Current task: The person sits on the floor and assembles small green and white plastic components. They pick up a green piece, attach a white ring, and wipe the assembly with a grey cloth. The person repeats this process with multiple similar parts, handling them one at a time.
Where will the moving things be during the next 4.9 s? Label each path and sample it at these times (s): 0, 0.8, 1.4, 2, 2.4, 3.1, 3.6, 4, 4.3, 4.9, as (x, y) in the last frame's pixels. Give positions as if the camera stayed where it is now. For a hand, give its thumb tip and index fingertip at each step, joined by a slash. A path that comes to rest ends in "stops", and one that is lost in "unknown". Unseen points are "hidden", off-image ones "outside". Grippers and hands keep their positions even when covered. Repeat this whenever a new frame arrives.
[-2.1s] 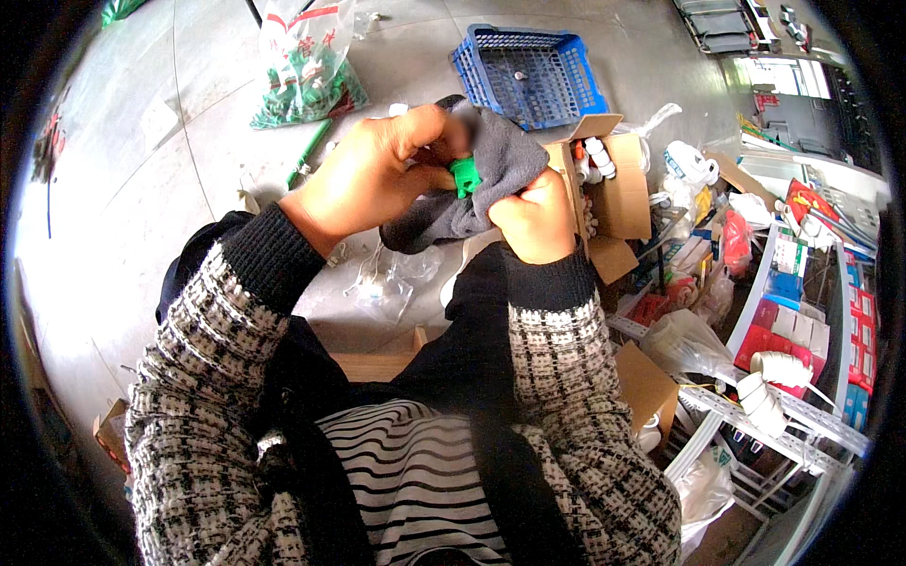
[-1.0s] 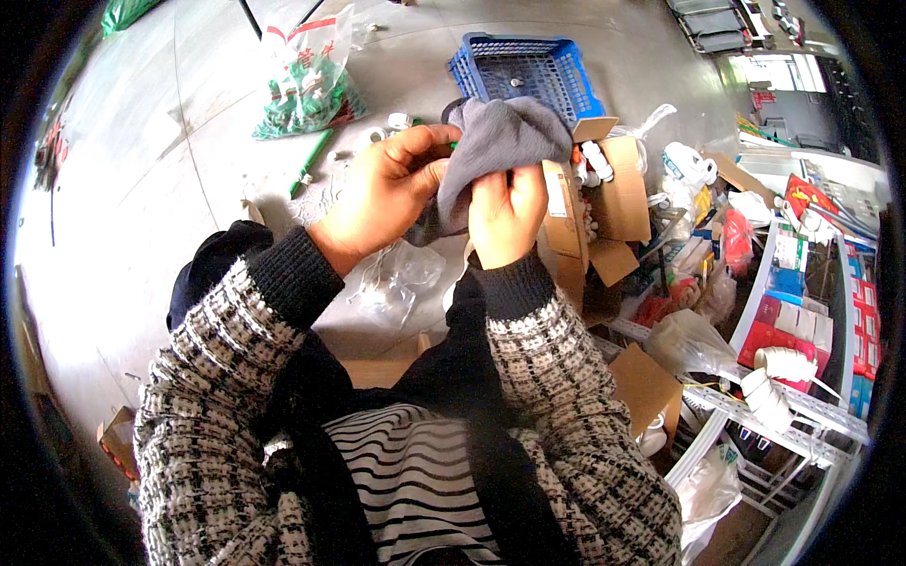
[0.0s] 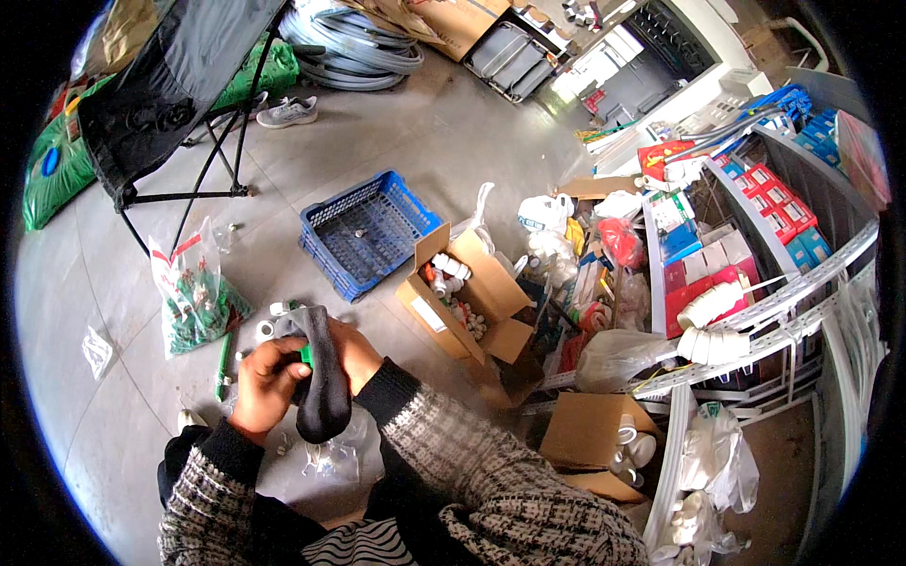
grey cloth with yellow lining: (323, 379) (359, 308) (324, 282) (352, 289) (371, 297) (355, 339) (347, 346) (325, 400) (332, 401) (309, 414)
green threaded plastic plug: (306, 355) (169, 271) hidden hidden hidden hidden hidden hidden hidden hidden
small green plastic plug: hidden (282, 296) (282, 296) (291, 302) (289, 299) (253, 283) stops
green and white threaded plug: hidden (271, 316) (271, 316) hidden hidden (279, 316) (322, 309) (314, 363) (314, 367) (301, 365)
left hand: (303, 369)/(302, 347) (167, 270)/(167, 275) (188, 287)/(186, 292) (287, 304)/(290, 301) (287, 307)/(286, 299) (281, 316)/(277, 308) (311, 323)/(317, 299) (301, 376)/(292, 349) (303, 388)/(293, 359) (294, 379)/(291, 368)
right hand: (308, 332)/(300, 326) (350, 296)/(346, 288) (316, 272)/(324, 241) (346, 308)/(343, 285) (355, 316)/(357, 299) (357, 328)/(362, 314) (339, 328)/(341, 294) (316, 372)/(322, 345) (323, 369)/(328, 344) (304, 388)/(309, 336)

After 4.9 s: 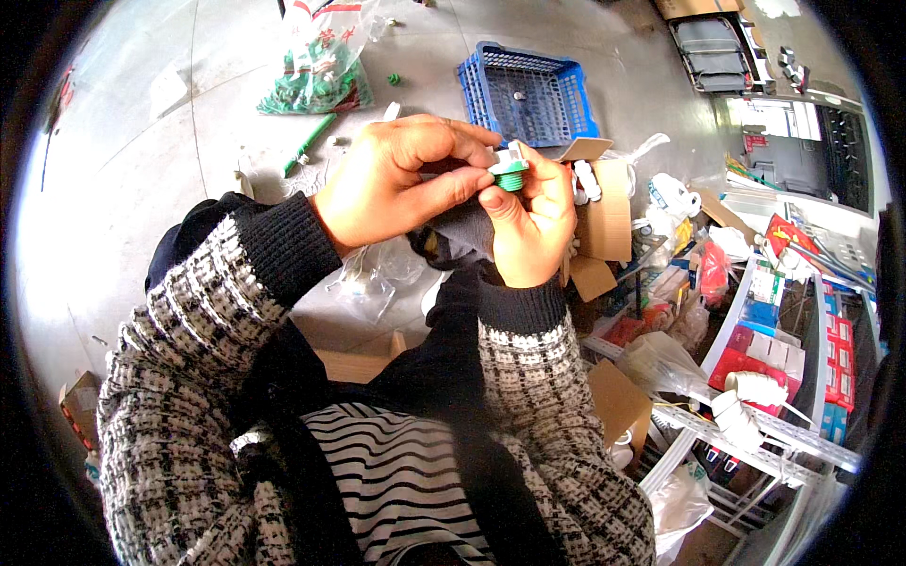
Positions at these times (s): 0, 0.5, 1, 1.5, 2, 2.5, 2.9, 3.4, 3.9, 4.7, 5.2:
grey cloth with yellow lining: (457, 231) (452, 217) (451, 221) (452, 223) (452, 222) (452, 218) (450, 216) (448, 217) (449, 218) (463, 204) (451, 197)
green and white threaded plug: (508, 167) (489, 152) (486, 155) (486, 160) (470, 162) (466, 151) (464, 148) (461, 150) (466, 148) (477, 139) (474, 134)
left hand: (474, 179)/(481, 164) (465, 166)/(481, 155) (469, 168)/(476, 158) (473, 173)/(480, 163) (468, 169)/(471, 165) (468, 164)/(471, 160) (468, 162)/(471, 161) (467, 162)/(464, 164) (466, 158)/(467, 153) (464, 158)/(468, 148) (457, 130)/(452, 129)
right hand: (483, 197)/(517, 145) (476, 189)/(515, 142) (479, 188)/(512, 143) (485, 190)/(513, 142) (471, 191)/(508, 144) (467, 186)/(505, 140) (464, 184)/(503, 136) (462, 186)/(501, 135) (463, 178)/(500, 135) (484, 170)/(497, 129) (479, 163)/(500, 125)

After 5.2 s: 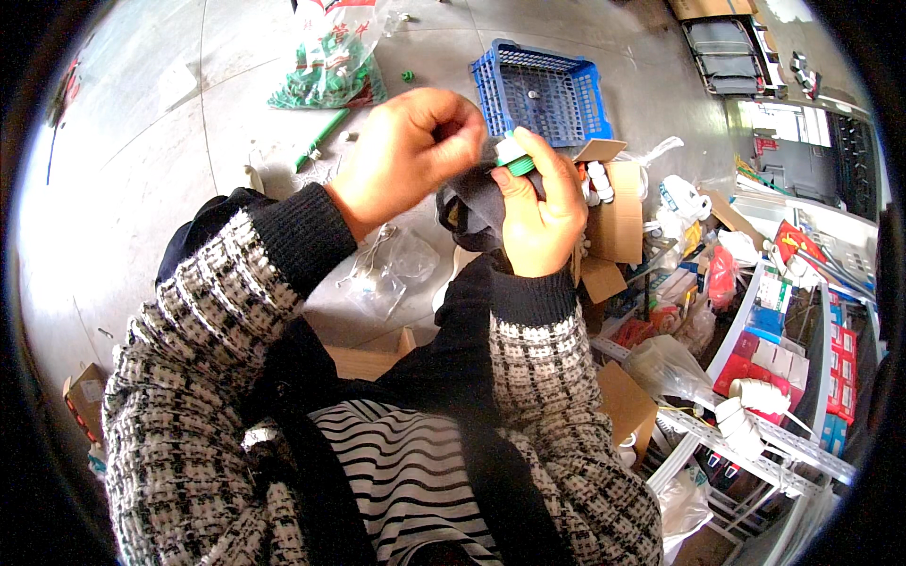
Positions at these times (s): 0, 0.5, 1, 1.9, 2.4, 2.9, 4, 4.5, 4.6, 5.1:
left hand: (481, 135)/(474, 134) (486, 159)/(493, 146) (466, 100)/(472, 112) (491, 157)/(502, 141) (492, 154)/(504, 141) (491, 149)/(497, 141) (492, 159)/(510, 126) stops

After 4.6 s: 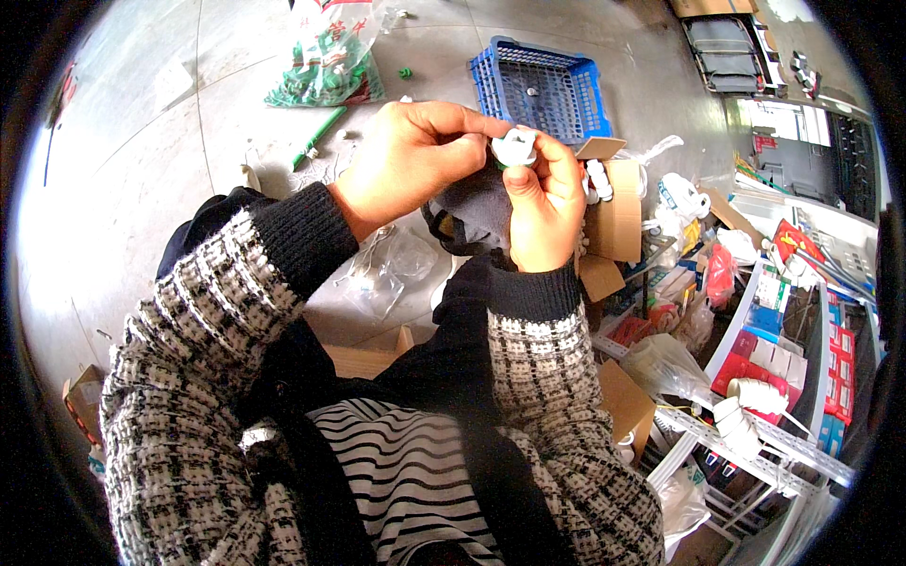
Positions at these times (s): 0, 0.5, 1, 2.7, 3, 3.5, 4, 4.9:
green and white threaded plug: (514, 149) (515, 147) (486, 131) (525, 147) (531, 148) (515, 145) stops
left hand: (488, 154)/(502, 133) (489, 153)/(502, 131) (463, 145)/(478, 129) (495, 148)/(504, 136) (489, 137)/(501, 134) (485, 146)/(486, 148) (479, 140)/(484, 139) (487, 141)/(484, 146)
right hand: (507, 167)/(524, 131) (513, 166)/(524, 129) (486, 155)/(497, 125) (539, 172)/(527, 125) (535, 175)/(534, 122) (504, 167)/(530, 121) stops

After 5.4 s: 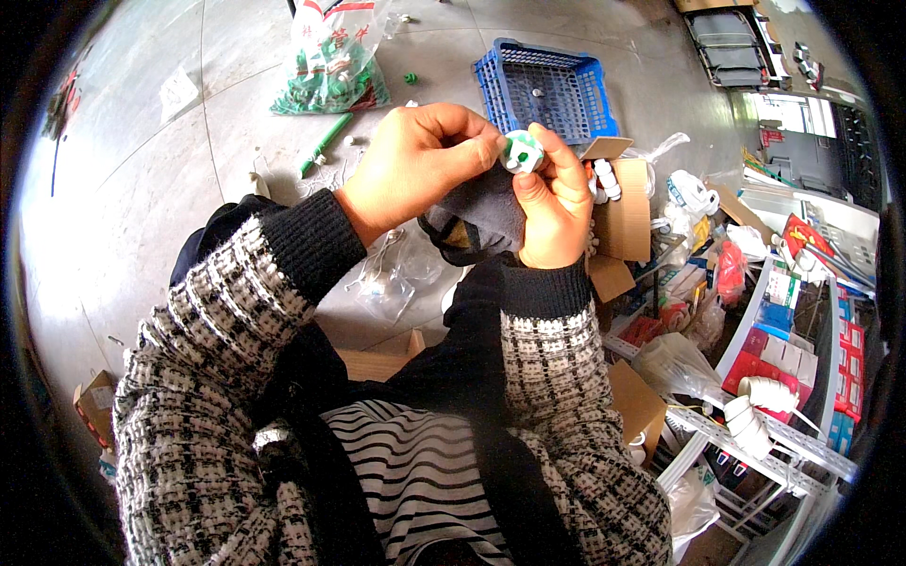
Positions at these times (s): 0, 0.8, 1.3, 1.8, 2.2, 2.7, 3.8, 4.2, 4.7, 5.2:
grey cloth with yellow lining: (474, 214) (474, 217) (483, 224) (459, 235) (457, 252) (446, 248) (439, 248) (449, 248) (446, 193) (431, 180)
green and white threaded plug: (521, 153) (516, 155) (511, 145) (497, 145) (506, 177) (502, 178) (495, 175) (507, 168) (507, 98) (488, 56)
left hand: (491, 143)/(492, 150) (485, 128)/(486, 144) (501, 160)/(519, 130) (495, 156)/(509, 124) (503, 196)/(518, 161) (506, 197)/(516, 160) (500, 192)/(506, 161) (508, 190)/(520, 148) (511, 126)/(515, 78) (492, 86)/(491, 27)
right hand: (513, 175)/(534, 128) (516, 175)/(525, 130) (519, 165)/(537, 123) (518, 172)/(525, 160) (528, 192)/(526, 162) (517, 192)/(519, 165) (514, 177)/(515, 167) (532, 174)/(531, 150) (534, 121)/(537, 93) (505, 75)/(511, 46)

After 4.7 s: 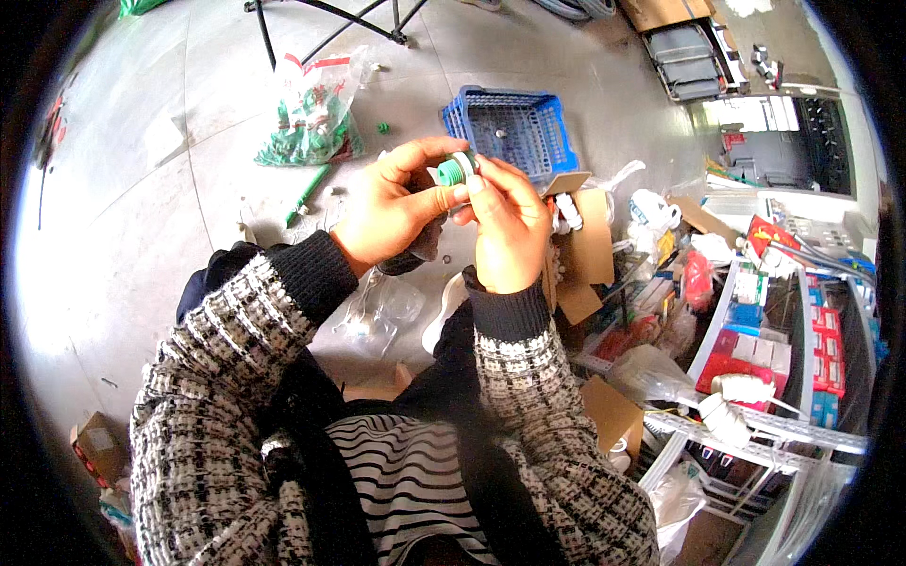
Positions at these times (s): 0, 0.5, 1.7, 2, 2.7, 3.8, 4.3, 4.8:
grey cloth with yellow lining: (415, 246) (404, 239) (376, 300) (386, 302) (394, 317) (384, 321) (386, 311) (391, 304)
green and white threaded plug: (456, 170) (439, 145) (425, 200) (431, 223) (438, 244) (435, 230) stops
left hand: (460, 192)/(462, 152) (443, 168)/(441, 119) (416, 213)/(449, 172) (428, 238)/(449, 202) (431, 258)/(457, 219) (434, 254)/(450, 209) (436, 253)/(438, 202) (439, 248)/(437, 201)
right hand: (476, 187)/(478, 163) (452, 158)/(455, 136) (457, 215)/(448, 195) (451, 236)/(456, 226) (463, 251)/(460, 247) (458, 245)/(457, 216) (460, 241)/(458, 247) (459, 237)/(457, 241)

